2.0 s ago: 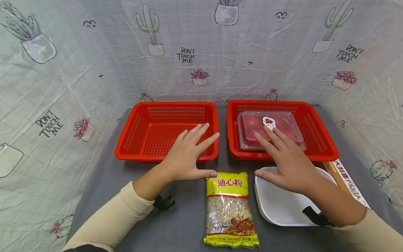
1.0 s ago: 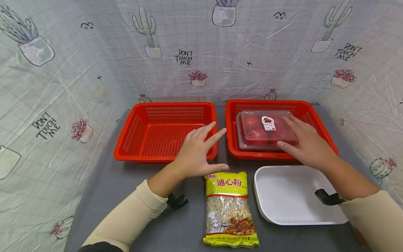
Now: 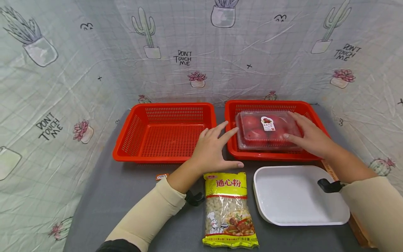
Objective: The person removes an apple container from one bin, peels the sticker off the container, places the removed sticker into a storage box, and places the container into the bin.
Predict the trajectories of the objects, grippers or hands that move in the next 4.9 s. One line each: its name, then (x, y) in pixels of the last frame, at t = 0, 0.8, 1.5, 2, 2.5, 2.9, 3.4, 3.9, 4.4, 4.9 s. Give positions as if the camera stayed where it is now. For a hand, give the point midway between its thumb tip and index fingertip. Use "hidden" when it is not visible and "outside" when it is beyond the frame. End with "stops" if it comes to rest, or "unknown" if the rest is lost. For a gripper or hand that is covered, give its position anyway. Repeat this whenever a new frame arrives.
right hand: (286, 124) (291, 121) (288, 116) (286, 116) (284, 114) (282, 118) stops

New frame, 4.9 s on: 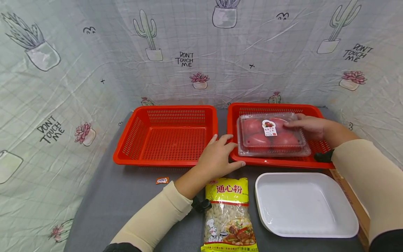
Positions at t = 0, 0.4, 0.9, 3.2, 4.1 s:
clear plastic container of red apples: (271, 134) (270, 133) (274, 131) hidden (240, 138)
white fruit label sticker: (269, 128) (267, 126) (271, 125) hidden (240, 128)
left hand: (240, 155) (240, 155) (240, 155) (206, 159) (158, 171)
right hand: (284, 121) (285, 118) (289, 115) unknown

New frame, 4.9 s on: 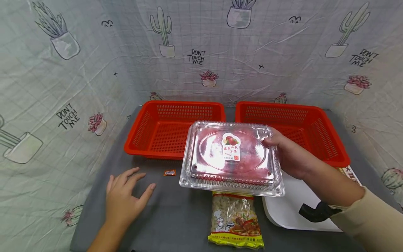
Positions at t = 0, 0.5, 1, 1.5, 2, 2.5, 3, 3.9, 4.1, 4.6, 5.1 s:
clear plastic container of red apples: (232, 157) (218, 172) (195, 186) (177, 194) (165, 202) (160, 205) stops
white fruit label sticker: (231, 147) (217, 162) (195, 176) (176, 184) (164, 192) (158, 196) stops
left hand: (148, 181) (144, 188) (138, 191) (134, 192) (122, 195) (122, 197) (121, 198) (124, 198) (125, 198) (126, 190) (119, 187)
right hand: (259, 136) (245, 150) (226, 161) (208, 172) (196, 181) (189, 185) (188, 185) (190, 183) (193, 181) (200, 176) (203, 173)

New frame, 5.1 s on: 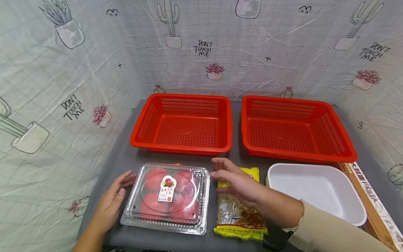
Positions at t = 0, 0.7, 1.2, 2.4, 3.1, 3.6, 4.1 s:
left hand: (126, 181) (136, 188) (139, 189) stops
right hand: (210, 167) (202, 169) (185, 178) (166, 185) (168, 189) (169, 186) (169, 186)

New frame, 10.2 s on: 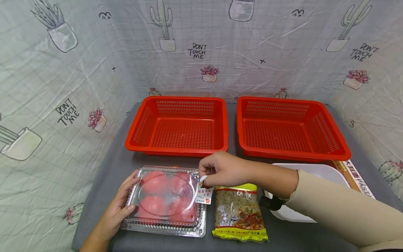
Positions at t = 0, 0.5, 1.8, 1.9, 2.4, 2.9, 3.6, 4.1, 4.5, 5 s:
white fruit label sticker: (203, 191) (231, 191) (282, 183) (286, 183) (293, 190) (297, 197) stops
right hand: (206, 182) (232, 181) (282, 176) (285, 176) (290, 184) (294, 191) (294, 192) (292, 191) stops

